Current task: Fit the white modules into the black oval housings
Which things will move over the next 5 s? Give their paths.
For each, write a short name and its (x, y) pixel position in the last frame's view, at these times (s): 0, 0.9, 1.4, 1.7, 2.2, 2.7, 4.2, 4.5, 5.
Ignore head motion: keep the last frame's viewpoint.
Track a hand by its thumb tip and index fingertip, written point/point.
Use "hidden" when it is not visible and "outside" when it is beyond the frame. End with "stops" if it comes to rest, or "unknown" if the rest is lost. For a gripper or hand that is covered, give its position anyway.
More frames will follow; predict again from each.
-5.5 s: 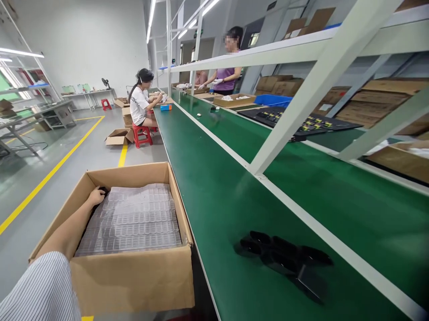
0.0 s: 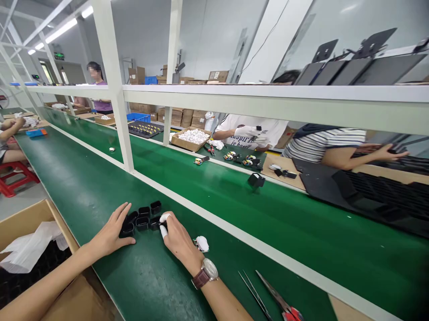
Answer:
bunch of black oval housings: (143, 219) (140, 207) stops
black oval housing: hidden hidden (151, 214) (178, 234) (199, 239) stops
white module with circuit board: (201, 243) (201, 243) (200, 244) (208, 262) (217, 275) (221, 279) (223, 279) (225, 281) (228, 282)
metal tweezers: (255, 295) (255, 295) (255, 295) (255, 295) (255, 295) (255, 295) hidden hidden (264, 307)
left hand: (134, 236)/(131, 204) (133, 221)/(140, 191) (152, 220)/(155, 219) (186, 238)/(185, 239) (219, 280)/(229, 267) (217, 281)/(226, 264) (214, 282)/(225, 269) (217, 285)/(224, 267) (206, 251)/(208, 228)
right hand: (164, 227)/(158, 219) (141, 215)/(153, 189) (202, 245)/(200, 226) (220, 272)/(209, 251) (232, 301)/(221, 273) (231, 303)/(234, 263) (225, 290)/(226, 258) (225, 295)/(230, 260) outside/(267, 313)

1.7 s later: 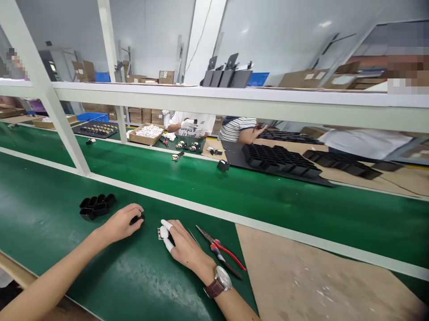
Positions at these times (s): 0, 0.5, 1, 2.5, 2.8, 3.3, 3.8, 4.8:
black oval housing: (137, 218) (154, 217) (154, 217) (154, 217) (154, 217) (154, 217) (154, 218) (160, 234)
white module with circuit board: (163, 233) (170, 240) (172, 241) (172, 240) (173, 240) (174, 239) stops
metal tweezers: (198, 243) (198, 243) (198, 243) hidden hidden (200, 249) (209, 247) (212, 253)
left hand: (140, 219)/(139, 220) (167, 241)/(171, 228) (167, 243)/(173, 228) (165, 244)/(172, 231) (167, 246)/(171, 230) (157, 223)/(157, 205) (157, 223)/(158, 207) (162, 240)/(167, 217)
right hand: (168, 235)/(159, 222) (179, 253)/(171, 236) (177, 254)/(176, 224) (172, 247)/(172, 223) (174, 250)/(174, 224) (207, 252)/(201, 250) (214, 250)/(205, 244) (184, 246)/(178, 230)

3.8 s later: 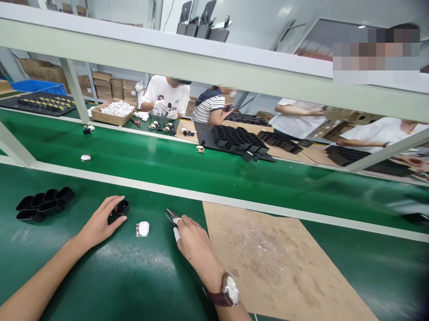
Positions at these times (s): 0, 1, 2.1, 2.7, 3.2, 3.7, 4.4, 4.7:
black oval housing: (121, 209) (129, 225) (131, 232) (133, 231) (133, 233) (134, 232) stops
white module with circuit board: (86, 158) (86, 158) (86, 158) (86, 158) (86, 158) (86, 158) (86, 158) (191, 176)
left hand: (124, 215)/(125, 197) (130, 232)/(134, 207) (134, 237)/(139, 210) (136, 237)/(140, 210) (137, 238)/(142, 212) (136, 240)/(140, 213) (158, 192)/(161, 178) (181, 178)/(182, 170)
right hand: (182, 231)/(174, 226) (152, 235)/(144, 221) (148, 237)/(142, 218) (150, 237)/(144, 217) (148, 238)/(142, 218) (137, 246)/(137, 233) (126, 270)/(137, 270) (127, 270)/(134, 269)

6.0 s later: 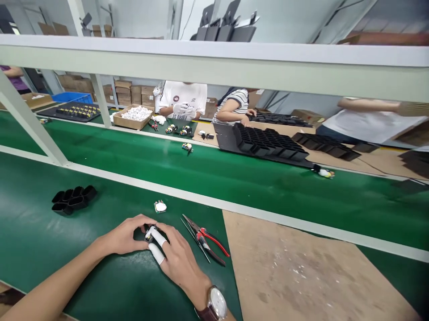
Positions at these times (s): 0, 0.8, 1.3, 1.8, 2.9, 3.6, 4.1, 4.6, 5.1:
metal tweezers: (196, 241) (196, 241) (196, 241) (196, 241) (181, 236) (173, 240) (173, 241) (172, 243) (174, 238)
left hand: (150, 245)/(158, 223) (148, 244)/(159, 233) (147, 244)/(159, 236) (147, 245)/(159, 236) (153, 245)/(157, 234) (154, 239)/(157, 230) (154, 241)/(159, 231) (154, 240)/(160, 231) (150, 233)/(157, 224)
right hand: (156, 244)/(152, 230) (161, 243)/(154, 234) (161, 246)/(152, 234) (162, 246)/(152, 234) (184, 241)/(175, 239) (175, 240)/(166, 237) (176, 243)/(169, 246) (178, 248)/(172, 256) (181, 245)/(172, 244)

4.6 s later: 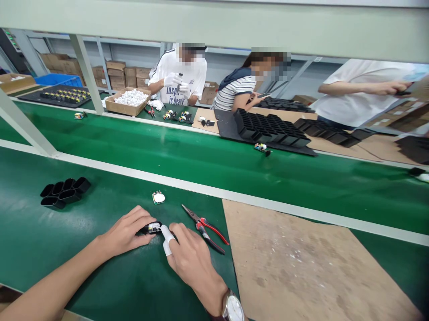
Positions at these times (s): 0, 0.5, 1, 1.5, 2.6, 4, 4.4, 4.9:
black oval housing: (149, 229) (151, 225) (152, 224) (155, 226) (157, 228) (136, 229) (143, 231) (152, 246)
white module with circuit board: (154, 227) (154, 222) (156, 221) (159, 224) (160, 226) (142, 228) (150, 229) (158, 245)
metal tweezers: (172, 235) (173, 230) (173, 230) (174, 230) (174, 228) (171, 226) (173, 226) (177, 229)
left hand: (152, 233)/(158, 223) (148, 225)/(156, 217) (147, 225)/(156, 216) (149, 227)/(158, 217) (152, 229)/(158, 220) (152, 236)/(155, 227) (151, 238)/(156, 235) (152, 238)/(155, 239)
right hand: (178, 240)/(171, 249) (181, 237)/(171, 236) (180, 239)/(173, 242) (179, 240)/(172, 242) (182, 236)/(175, 240) (161, 237)/(153, 227) (162, 237)/(156, 227) (178, 231)/(172, 222)

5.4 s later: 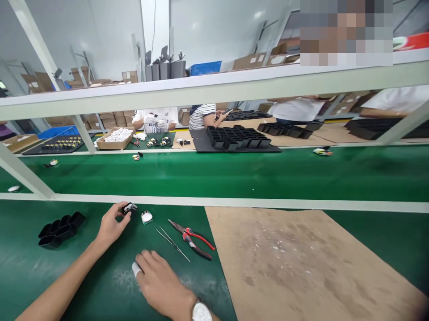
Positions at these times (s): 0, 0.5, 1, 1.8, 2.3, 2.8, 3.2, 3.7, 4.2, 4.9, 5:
black oval housing: (129, 209) (145, 182) (166, 188) stops
white module with circuit board: (131, 206) (146, 180) (166, 186) stops
white module with circuit board: (147, 217) (147, 217) (147, 217) (147, 217) (148, 219) (144, 243) stops
black oval housing: hidden hidden (77, 220) (111, 218) (115, 221) stops
left hand: (129, 211)/(127, 203) (141, 182)/(134, 177) (120, 218)/(120, 211) (113, 218)/(111, 223) (147, 226)/(154, 210) (141, 252)/(147, 231) (140, 248)/(144, 232) (139, 248)/(144, 232) (140, 248)/(145, 233) (111, 216)/(106, 205) (117, 222)/(113, 202)
right hand: (139, 275)/(141, 272) (136, 278)/(142, 274) (142, 275)/(137, 269) (160, 247)/(153, 243) (169, 239)/(162, 232) (146, 260)/(148, 248) (146, 262)/(147, 255) (148, 263)/(149, 262) (149, 252)/(144, 237) (150, 249)/(146, 228) (151, 247)/(146, 229)

